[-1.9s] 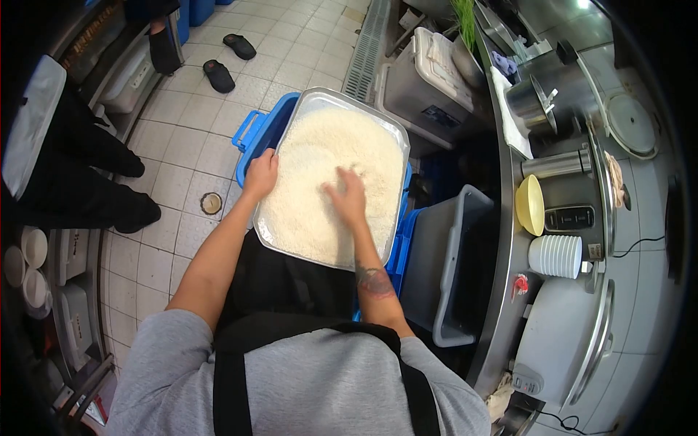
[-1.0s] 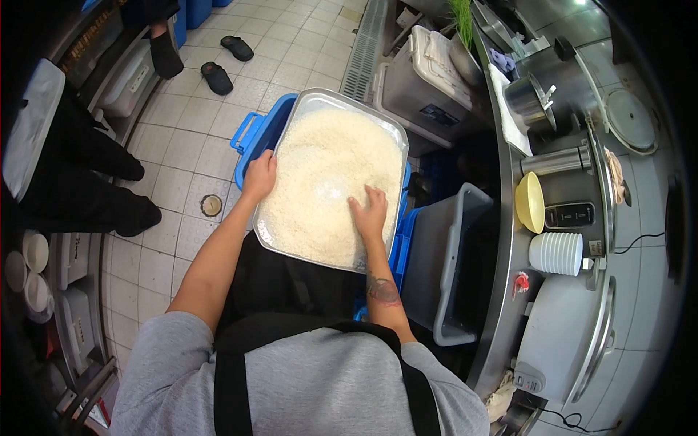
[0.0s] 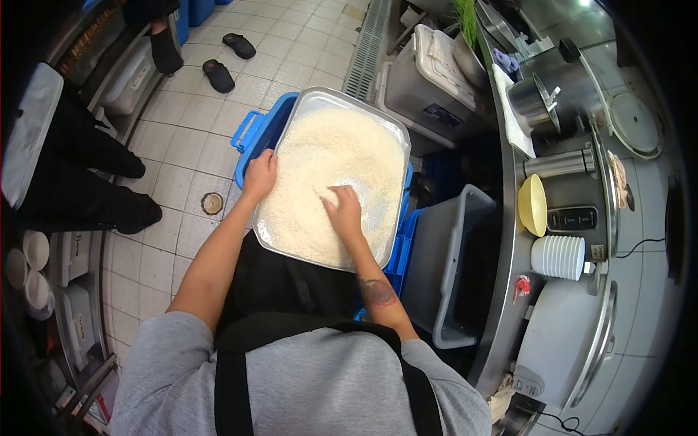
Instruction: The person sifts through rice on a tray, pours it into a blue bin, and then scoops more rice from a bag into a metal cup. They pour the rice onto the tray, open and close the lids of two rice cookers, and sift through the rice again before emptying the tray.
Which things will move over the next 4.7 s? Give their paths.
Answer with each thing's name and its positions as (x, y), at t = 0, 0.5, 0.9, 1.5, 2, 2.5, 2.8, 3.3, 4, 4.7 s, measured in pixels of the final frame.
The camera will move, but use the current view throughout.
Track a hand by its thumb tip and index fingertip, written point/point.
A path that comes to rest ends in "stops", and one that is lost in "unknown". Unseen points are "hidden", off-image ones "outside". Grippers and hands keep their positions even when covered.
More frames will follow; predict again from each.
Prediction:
right hand: (326, 202)/(332, 187) (347, 163)/(339, 149) (306, 199)/(309, 181) (319, 219)/(327, 196) (319, 219)/(328, 196) (330, 220)/(333, 200) (331, 220)/(333, 201) (337, 217)/(342, 204) (336, 206)/(342, 215) (341, 206)/(345, 215)

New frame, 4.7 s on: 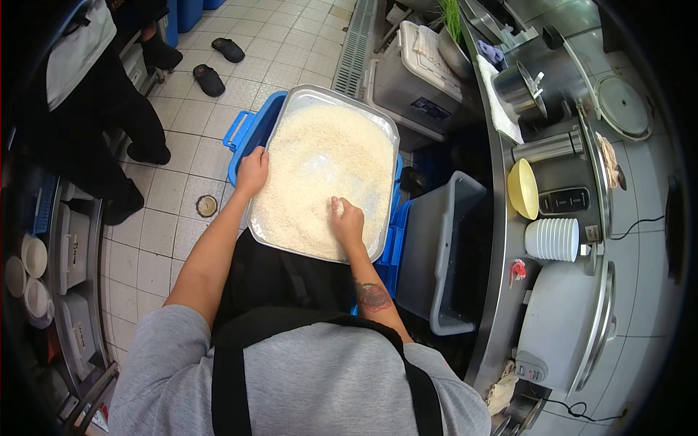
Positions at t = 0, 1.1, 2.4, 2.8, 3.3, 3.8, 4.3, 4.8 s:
right hand: (332, 198)/(337, 208) (299, 214)/(299, 197) (350, 211)/(363, 198) (324, 211)/(328, 198) (354, 185)/(368, 175) (338, 199)/(333, 186) (329, 182)/(339, 167) (342, 186)/(340, 177)

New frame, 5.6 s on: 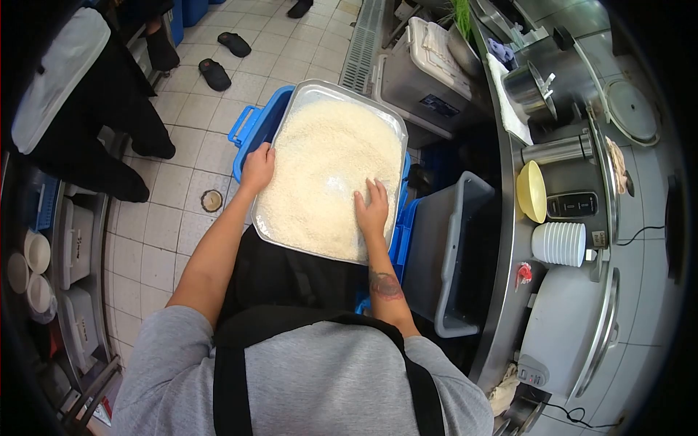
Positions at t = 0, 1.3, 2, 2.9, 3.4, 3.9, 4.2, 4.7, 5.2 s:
right hand: (358, 194)/(369, 182) (335, 178)/(341, 165) (337, 144)/(340, 133) (324, 116)/(326, 104) (327, 158)/(317, 146) (343, 141)/(357, 126) (336, 161)/(336, 147) (333, 117)/(336, 103) (348, 149)/(339, 139)

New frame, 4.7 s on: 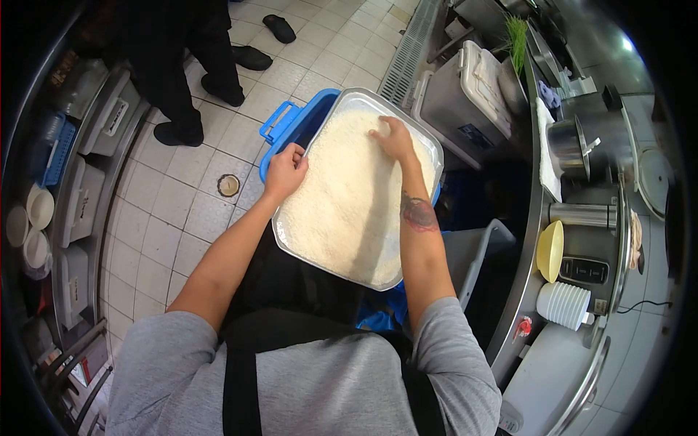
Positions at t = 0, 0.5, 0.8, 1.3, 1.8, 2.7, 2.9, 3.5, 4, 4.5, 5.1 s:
right hand: (373, 132)/(379, 117) (384, 170)/(377, 157) (414, 150)/(418, 139) (381, 178)/(391, 167) (416, 157)/(407, 143) (405, 135)/(400, 139) (414, 127)/(408, 137) (379, 160)/(378, 161) (394, 188)/(398, 179) (423, 148)/(413, 155) (359, 128)/(362, 112)

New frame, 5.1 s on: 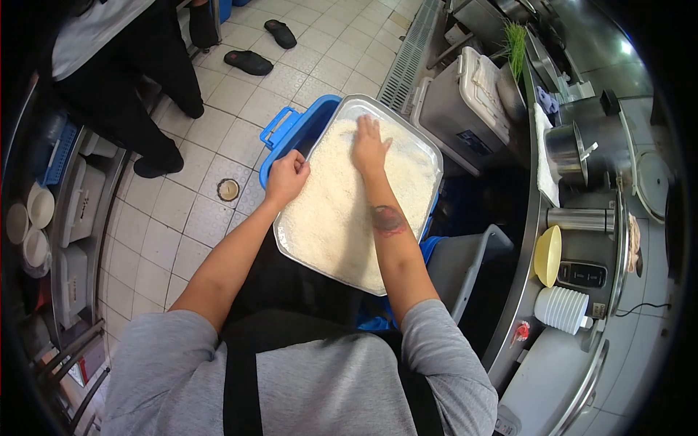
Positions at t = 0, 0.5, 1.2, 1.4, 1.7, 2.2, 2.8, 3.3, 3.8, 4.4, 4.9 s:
right hand: (358, 134)/(362, 118) (383, 182)/(387, 174) (401, 172)/(397, 166) (380, 200)/(367, 193) (403, 182)/(396, 162) (395, 192)/(389, 173) (393, 188)/(388, 172) (372, 179)/(371, 158) (335, 218)/(325, 203) (348, 265)/(339, 252) (320, 256)/(309, 243)

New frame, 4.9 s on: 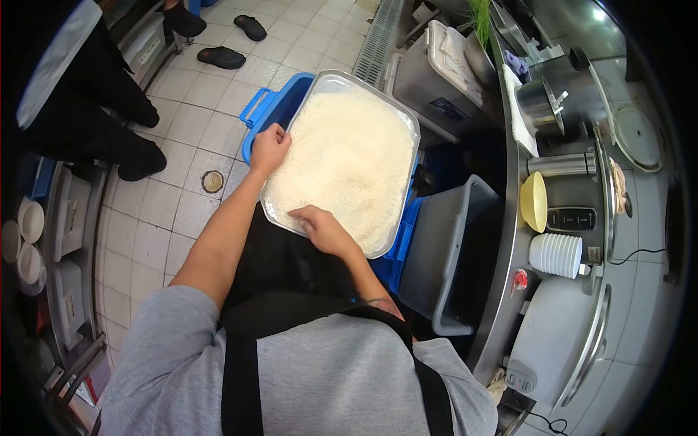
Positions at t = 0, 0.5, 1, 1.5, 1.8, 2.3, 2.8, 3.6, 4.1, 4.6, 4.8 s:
right hand: (307, 221)/(296, 209) (361, 206)/(354, 202) (367, 219)/(359, 212) (358, 217)/(353, 205) (331, 236)/(320, 235) (325, 219)/(316, 214) (340, 195)/(342, 176) (352, 168)/(354, 153) (364, 175)/(356, 160) (339, 215)/(376, 199) (315, 209)/(339, 179)

